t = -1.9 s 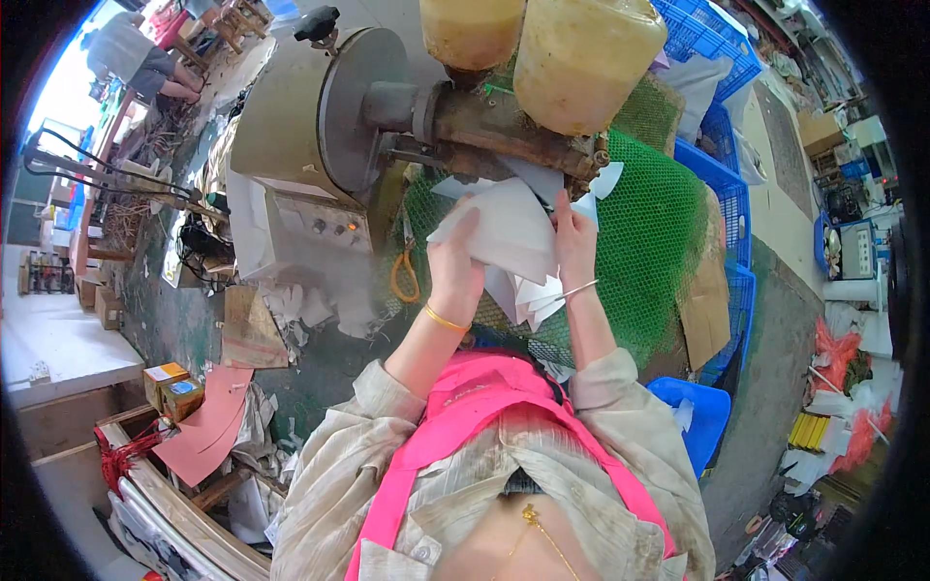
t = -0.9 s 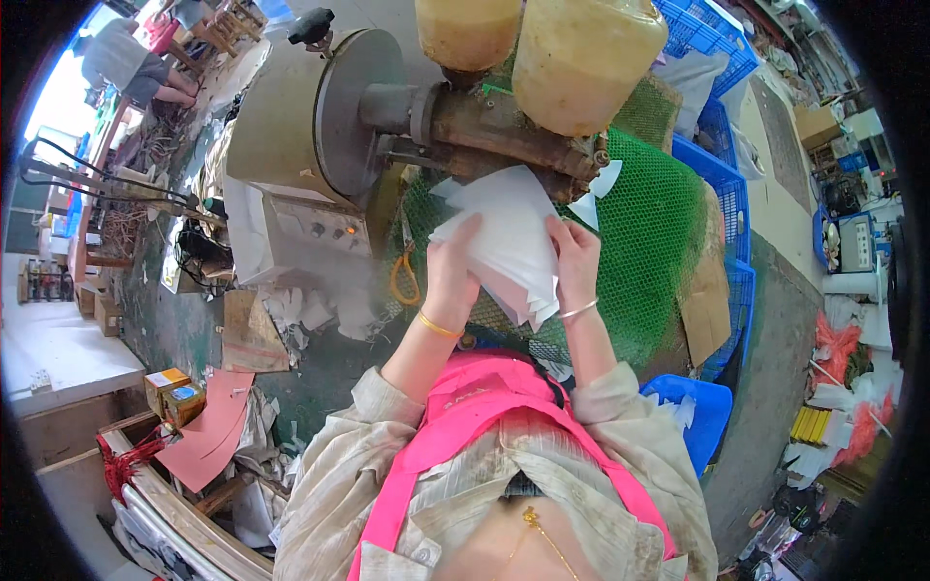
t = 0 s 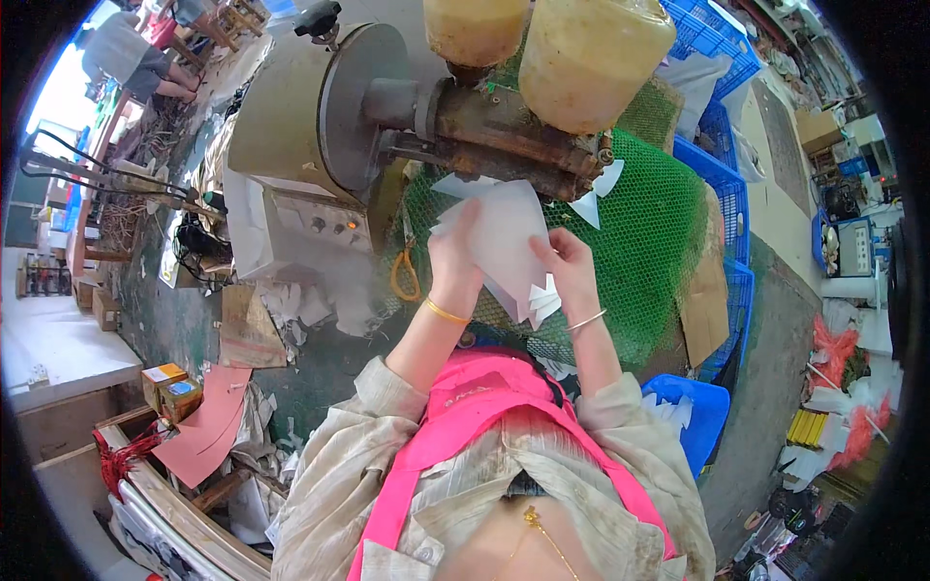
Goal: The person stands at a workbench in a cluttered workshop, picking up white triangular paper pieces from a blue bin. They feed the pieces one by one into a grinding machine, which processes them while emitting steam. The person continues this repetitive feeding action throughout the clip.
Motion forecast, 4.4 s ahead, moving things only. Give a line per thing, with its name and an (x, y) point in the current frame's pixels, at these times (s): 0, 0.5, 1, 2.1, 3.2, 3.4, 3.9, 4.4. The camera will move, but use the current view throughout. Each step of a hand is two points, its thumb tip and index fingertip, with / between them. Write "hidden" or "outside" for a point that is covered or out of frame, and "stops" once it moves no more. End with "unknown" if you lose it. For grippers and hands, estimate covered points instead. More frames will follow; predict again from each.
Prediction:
right hand: (540, 230)/(540, 244) (544, 223)/(538, 237) (547, 220)/(541, 241) (543, 221)/(538, 241) (544, 216)/(537, 233) (542, 206)/(530, 220) (546, 205)/(537, 226) (548, 192)/(541, 216)

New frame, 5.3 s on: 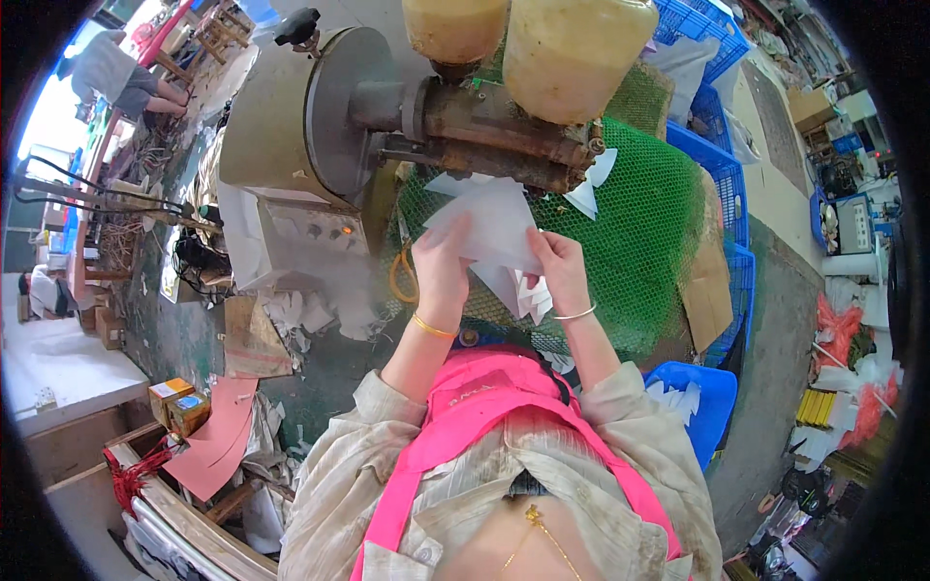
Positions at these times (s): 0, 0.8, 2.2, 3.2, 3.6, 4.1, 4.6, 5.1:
stack of white triangular paper pieces: (494, 225) (506, 206) (514, 250) (502, 211) (499, 206) hidden hidden hidden
stack of white triangular paper pieces: (535, 296) (535, 296) (535, 296) (535, 296) (535, 296) (543, 273) (555, 279) (559, 283)
left hand: (461, 216)/(465, 207) (472, 210)/(478, 203) (478, 251)/(475, 238) (466, 209)/(468, 209) (464, 208)/(461, 193) (475, 260)/(481, 249) (526, 277)/(523, 268) (539, 283)/(543, 238)
right hand: (528, 233)/(522, 251) (543, 228)/(535, 252) (548, 265)/(542, 279) (546, 212)/(538, 234) (534, 228)/(526, 255) (540, 286)/(575, 263) (572, 278)/(587, 262) (531, 280)/(527, 287)

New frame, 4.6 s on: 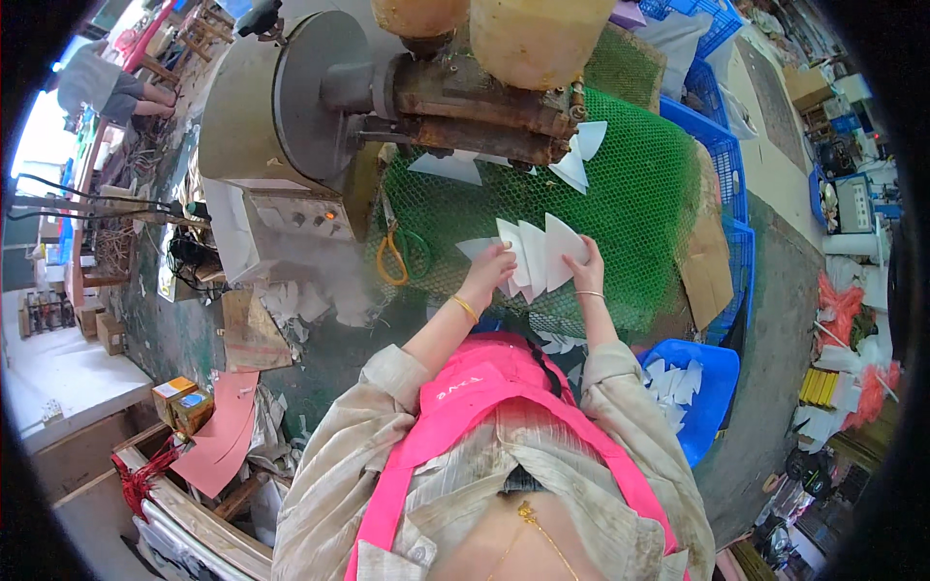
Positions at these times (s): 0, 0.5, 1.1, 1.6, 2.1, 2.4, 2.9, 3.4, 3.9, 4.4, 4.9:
stack of white triangular paper pieces: (542, 254) (524, 244) (448, 231) (453, 244) (460, 246) (452, 246) (454, 257) (463, 237) (474, 208) (474, 208) (483, 201)
left hand: (515, 255)/(512, 245) (522, 258)/(523, 211) (425, 213)/(422, 181) (434, 222)/(430, 201) (439, 225)/(439, 212) (439, 224)/(437, 212) (433, 233)/(433, 223) (445, 224)/(442, 210) (449, 190)/(451, 182) (444, 185)/(442, 176) (455, 185)/(452, 171)
right hand: (564, 255)/(579, 238) (517, 257)/(513, 264) (491, 241)/(499, 237) (489, 225)/(498, 229) (502, 226)/(509, 231) (498, 217)/(501, 218) (559, 184)/(549, 188) (517, 210)/(522, 221) (527, 180)/(523, 209) (509, 207)/(513, 215) (527, 177)/(533, 207)

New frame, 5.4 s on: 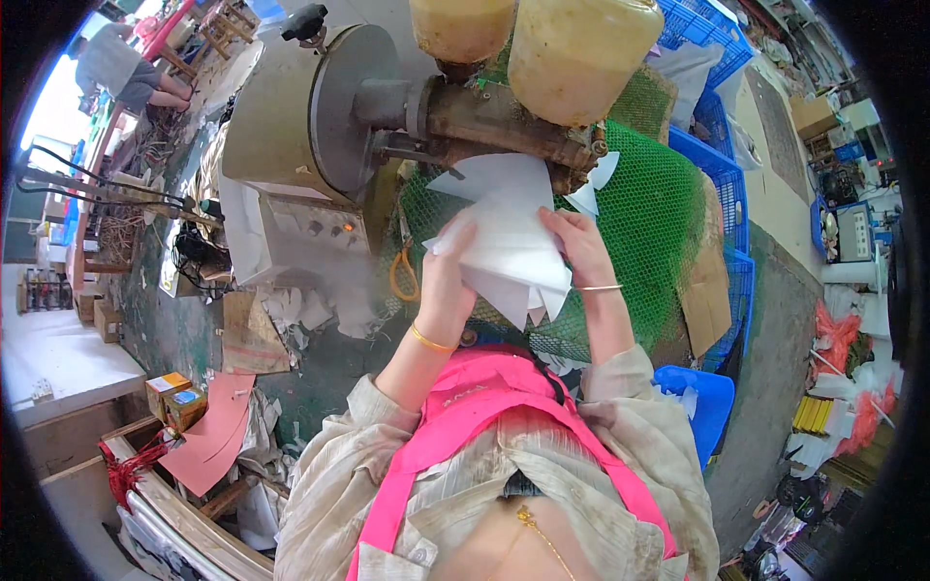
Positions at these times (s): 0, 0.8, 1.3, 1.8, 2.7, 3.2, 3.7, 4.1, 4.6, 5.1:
stack of white triangular paper pieces: (509, 244) (506, 236) (505, 230) (502, 227) (497, 222) stops
left hand: (473, 226)/(472, 210) (470, 214)/(468, 201) (470, 212)/(468, 204) (468, 210)/(464, 205) (472, 207)/(467, 195) (471, 207)/(470, 201) (468, 203)/(465, 197) (470, 204)/(467, 198) (468, 204)/(466, 199) (471, 218)/(469, 205)
right hand: (541, 213)/(538, 232) (546, 211)/(545, 234) (547, 213)/(541, 233) (542, 206)/(539, 230) (543, 188)/(542, 214) (550, 185)/(540, 208) (553, 194)/(543, 226) (553, 189)/(546, 222) (551, 189)/(544, 221) (546, 213)/(537, 237)

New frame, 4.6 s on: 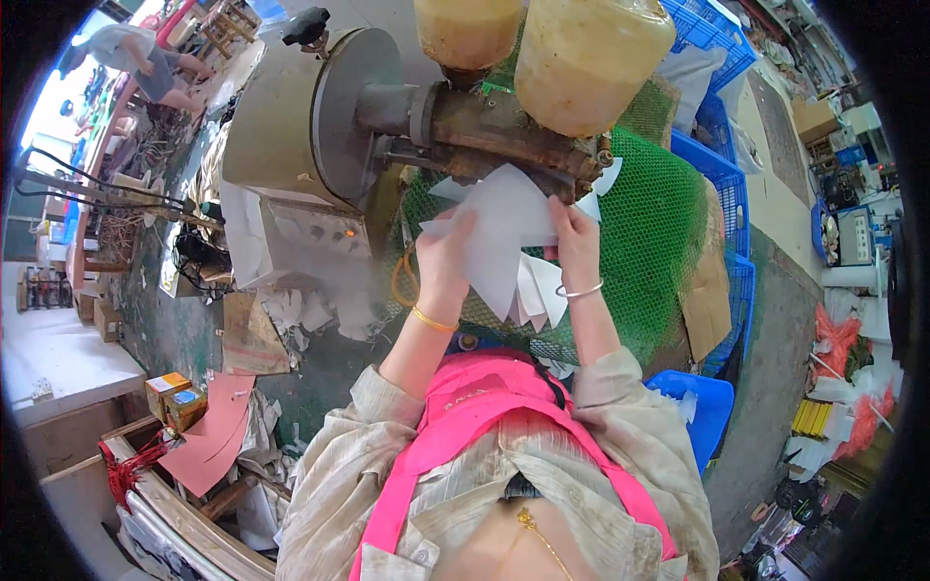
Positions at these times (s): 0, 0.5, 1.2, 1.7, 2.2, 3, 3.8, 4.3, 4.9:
stack of white triangular paper pieces: (500, 225) (500, 230) (485, 252) (493, 224) hidden hidden hidden hidden hidden
stack of white triangular paper pieces: (541, 289) (541, 289) (541, 289) (541, 289) (541, 289) (558, 264) (519, 256) (514, 236) (513, 229)
left hand: (470, 213)/(468, 207) (474, 228)/(472, 214) (454, 218)/(465, 208) (469, 216)/(473, 206) (472, 237)/(478, 225) (519, 252)/(510, 218) (484, 230)/(484, 222) (484, 215)/(486, 207) (475, 213)/(474, 206)
right hand: (554, 198)/(546, 229) (549, 222)/(540, 246) (557, 199)/(538, 217) (527, 243)/(521, 263) (555, 256)/(569, 251) (554, 283)/(553, 289) (549, 231)/(546, 254) (556, 219)/(545, 235) (541, 212)/(534, 234)

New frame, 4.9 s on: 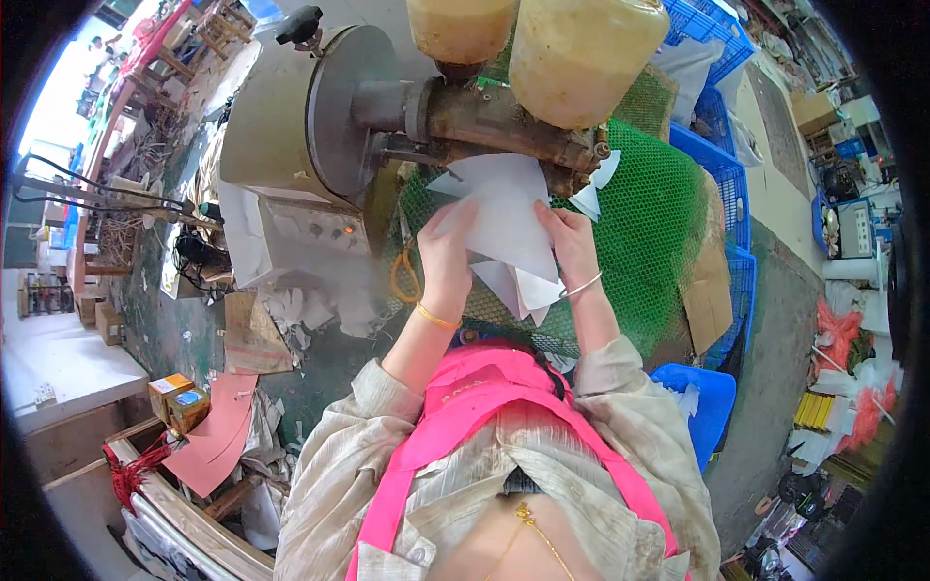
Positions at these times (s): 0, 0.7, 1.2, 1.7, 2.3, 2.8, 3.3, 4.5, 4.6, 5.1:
stack of white triangular paper pieces: (510, 222) (507, 217) (501, 215) (495, 206) (485, 212) hidden hidden hidden hidden hidden
stack of white triangular paper pieces: (536, 290) (536, 290) (536, 290) (536, 290) (536, 290) (536, 290) (551, 278) (493, 294) stops
left hand: (473, 208)/(472, 201) (475, 214)/(477, 207) (468, 212)/(466, 205) (468, 214)/(471, 209) (460, 207)/(464, 207) (464, 234)/(466, 223) (528, 317)/(531, 307) (476, 265)/(479, 235) (470, 260)/(470, 229) (462, 249)/(467, 238)
right hand: (538, 205)/(533, 228) (547, 207)/(534, 230) (538, 217)/(535, 239) (536, 204)/(529, 220) (529, 229)/(526, 253) (546, 245)/(555, 229) (557, 289)/(556, 283) (513, 297)/(509, 279) (514, 290)/(505, 278) (530, 255)/(530, 273)

